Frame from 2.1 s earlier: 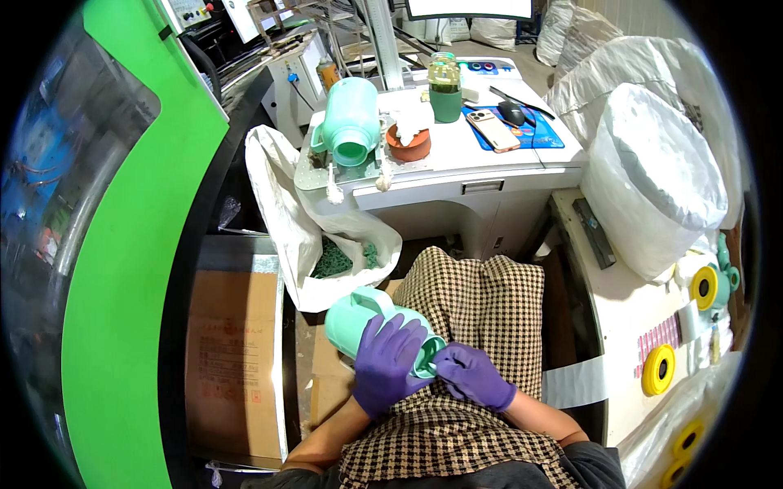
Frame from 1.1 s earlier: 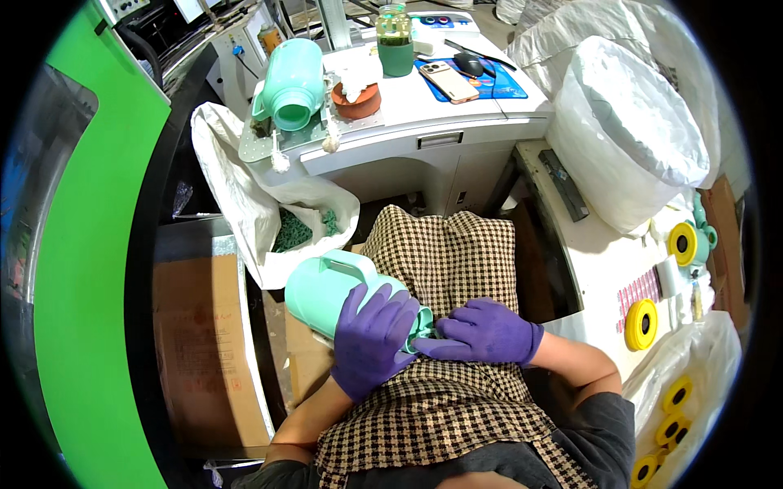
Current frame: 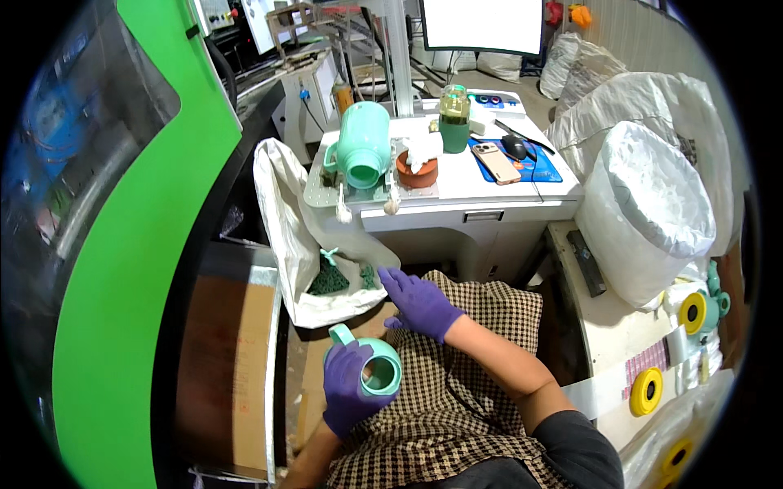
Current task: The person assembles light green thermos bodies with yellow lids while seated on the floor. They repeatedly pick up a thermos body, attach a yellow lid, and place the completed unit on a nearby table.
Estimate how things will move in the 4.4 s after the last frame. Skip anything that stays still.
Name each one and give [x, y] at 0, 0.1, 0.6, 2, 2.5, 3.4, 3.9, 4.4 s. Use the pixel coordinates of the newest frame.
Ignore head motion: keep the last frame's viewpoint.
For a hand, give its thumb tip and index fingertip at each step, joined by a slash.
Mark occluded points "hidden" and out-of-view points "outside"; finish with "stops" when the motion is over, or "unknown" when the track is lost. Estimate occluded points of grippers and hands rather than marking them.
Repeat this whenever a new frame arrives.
light green thermos body: [369, 364] [377, 361] [401, 335] [396, 323] [409, 325] [476, 336] stops
left hand: [395, 380]/[371, 354] [395, 379]/[373, 354] [394, 359]/[374, 316] [429, 363]/[405, 321] [433, 366]/[415, 326] [425, 404]/[437, 408] [423, 401]/[445, 414] [425, 414]/[438, 416]
right hand: [384, 316]/[383, 274] [401, 317]/[397, 281] [650, 174]/[655, 175] [409, 371]/[404, 355] [424, 381]/[410, 367] [619, 395]/[628, 395] [611, 376]/[617, 376] [621, 398]/[630, 395]

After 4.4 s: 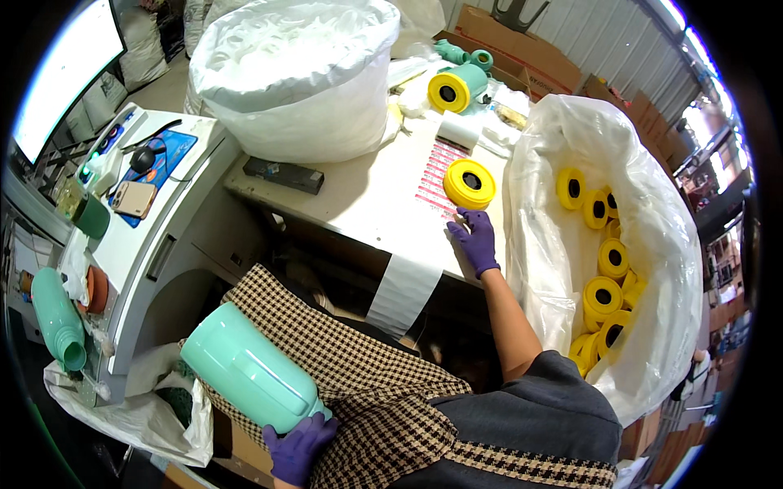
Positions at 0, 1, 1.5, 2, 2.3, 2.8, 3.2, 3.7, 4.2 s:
light green thermos body: [251, 370] [250, 379] [229, 391] [162, 477] [88, 453] [57, 322] [58, 315] [53, 326] [53, 326]
light green thermos body: [57, 317] [57, 317] [57, 317] [58, 314] [114, 372] [300, 364] [305, 447] [301, 429] [232, 391]
left hand: [317, 434]/[326, 424] [316, 433]/[333, 418] [319, 450]/[301, 440] [257, 485]/outside [160, 468]/[143, 469] [91, 327]/[65, 340] [93, 326]/[67, 336] [325, 444]/[264, 380] [167, 428]/[160, 417]
right hand: [448, 224]/[455, 211] [228, 341]/[235, 334] [220, 331]/[227, 320] [94, 344]/[90, 342] [177, 361]/[162, 361] [400, 332]/[387, 304] [393, 412]/[373, 399] [310, 430]/[271, 398] [458, 203]/[468, 178]

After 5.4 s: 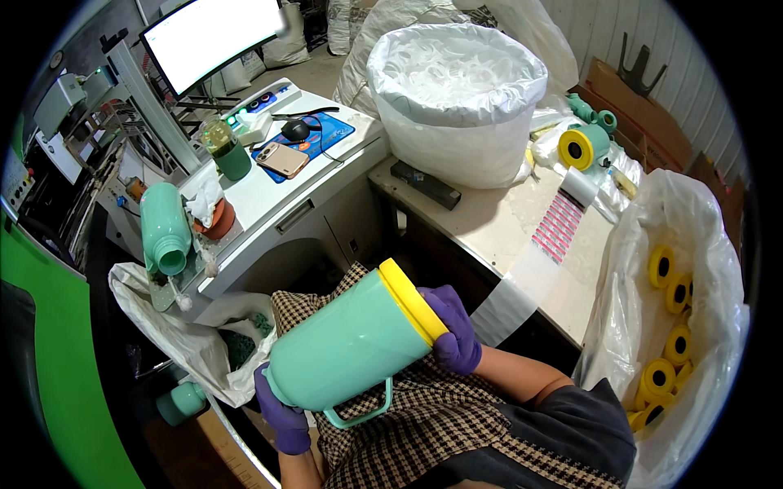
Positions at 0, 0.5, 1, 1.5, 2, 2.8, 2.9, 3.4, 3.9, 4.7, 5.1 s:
light green thermos body: [349, 346] [351, 346] [349, 345] [345, 360] [366, 354] [387, 318] [461, 242] [651, 89] [616, 96] hidden hidden
yellow lid with black center: [415, 300] [417, 283] [417, 300] [446, 333] [469, 326] [452, 300] [497, 265] [643, 112] [627, 128] hidden hidden
left hand: [275, 378]/[275, 363] [256, 373]/[267, 358] [254, 375]/[267, 357] [250, 375]/[261, 363] [273, 376]/[274, 357] [302, 375]/[259, 333] [280, 360]/[263, 321] [341, 353]/[337, 340] [299, 380]/[297, 373] [216, 408]/[210, 402] [208, 395]/[201, 389]
right hand: [442, 332]/[421, 289] [443, 325]/[429, 271] [441, 353]/[422, 301] [460, 271]/[433, 221] [477, 297]/[452, 239] [450, 308]/[422, 290] [489, 294]/[453, 275] [650, 132]/[647, 123] [379, 315]/[359, 301] [351, 355]/[340, 347] [344, 353]/[333, 348]

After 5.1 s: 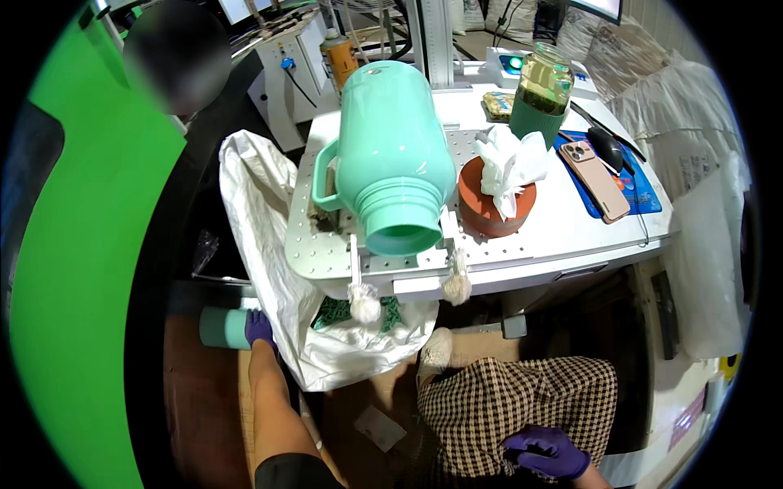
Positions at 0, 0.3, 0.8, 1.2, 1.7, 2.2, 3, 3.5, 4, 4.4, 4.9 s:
light green thermos body: [228, 328] [227, 349] [244, 417] outside outside outside outside [311, 374] [419, 484] [429, 474] outside
left hand: [270, 325]/[266, 312] [266, 344]/[263, 336] [273, 421]/[242, 402] outside outside/[489, 483] outside/[443, 482] outside/[500, 476] [300, 386]/[232, 362] [408, 479]/[365, 456] [427, 479]/[373, 443] outside/[456, 480]
right hand: [517, 460]/[508, 445] [518, 453]/[505, 442] [516, 457]/[512, 443] outside outside outside outside [636, 448]/[654, 425] [725, 229]/[728, 226] unknown

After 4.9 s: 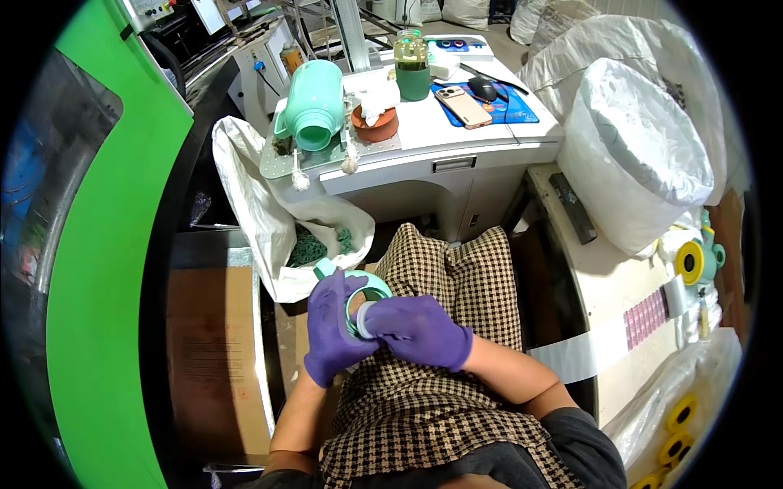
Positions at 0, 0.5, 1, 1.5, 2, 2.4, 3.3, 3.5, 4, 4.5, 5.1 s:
light green thermos body: [358, 297] [347, 292] [366, 290] [373, 289] [378, 289] [398, 294] [481, 305] [492, 305] [478, 300] [469, 304] [451, 289]
red and white sticker: hidden hidden hidden hidden hidden hidden hidden hidden [556, 298] [469, 278] [473, 260]
left hand: [384, 323]/[350, 273] [400, 326]/[373, 282] [408, 322]/[389, 284] [404, 317]/[389, 282] [401, 323]/[377, 271] [385, 320]/[330, 263] [411, 388]/[423, 390] [406, 384]/[424, 374] [421, 386]/[431, 350] [420, 385]/[430, 354] [400, 388]/[391, 330]
right hand: [384, 336]/[372, 326] [387, 339]/[375, 324] [397, 324]/[388, 320] [392, 330]/[386, 318] [392, 341]/[381, 322] [397, 339]/[382, 326] [620, 332]/[626, 330] [624, 315]/[629, 314] [566, 300]/[567, 300] [478, 272]/[482, 271] [477, 253]/[479, 250]

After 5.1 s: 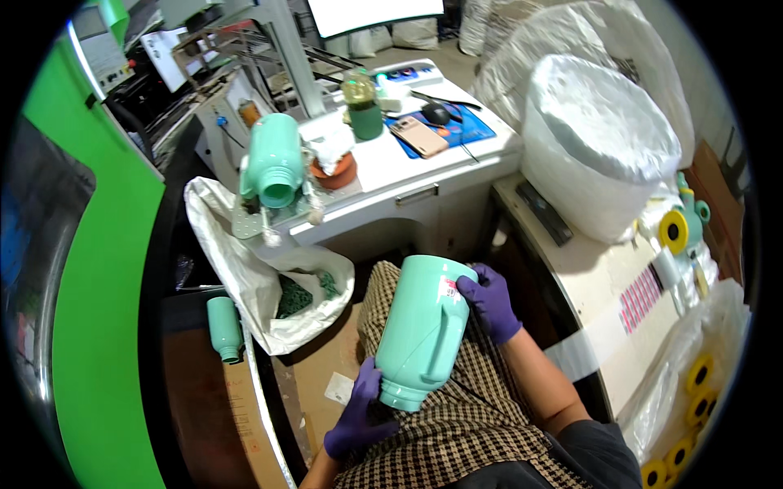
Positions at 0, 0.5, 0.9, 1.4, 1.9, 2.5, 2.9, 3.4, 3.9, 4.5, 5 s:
light green thermos body: [275, 158] [283, 151] [436, 224] [536, 283] [474, 368] [472, 384] [496, 372] [410, 329] [346, 280] [400, 311] [410, 302]
light green thermos body: [425, 328] [234, 334] [231, 209] [279, 158] [269, 163] [431, 151] stops
yellow lid with black center: [700, 373] [700, 373] [700, 373] [700, 373] [700, 373] [700, 373] [701, 389] [702, 373] [702, 361] [707, 372] [703, 343]
red and white sticker: hidden hidden [361, 200] [476, 252] [405, 360] hidden hidden hidden [349, 297] [414, 347] [411, 337]
left hand: [401, 422]/[381, 370] [246, 408]/[255, 380] [272, 267]/[246, 248] [266, 183]/[287, 173] [254, 198]/[284, 185] [427, 399]/[445, 348] [446, 399]/[455, 335] [334, 288]/[329, 272] [304, 337]/[288, 308] [314, 337]/[323, 315] [334, 321]/[339, 297]
right hand: [452, 282]/[454, 277] [305, 200]/[296, 192] [498, 292]/[509, 280] [600, 336]/[603, 316] [549, 394]/[565, 372] [540, 358]/[541, 318] [701, 388]/[697, 389] [699, 375]/[691, 378] [706, 372]/[698, 372] [710, 376]/[704, 373] [696, 352]/[705, 351]

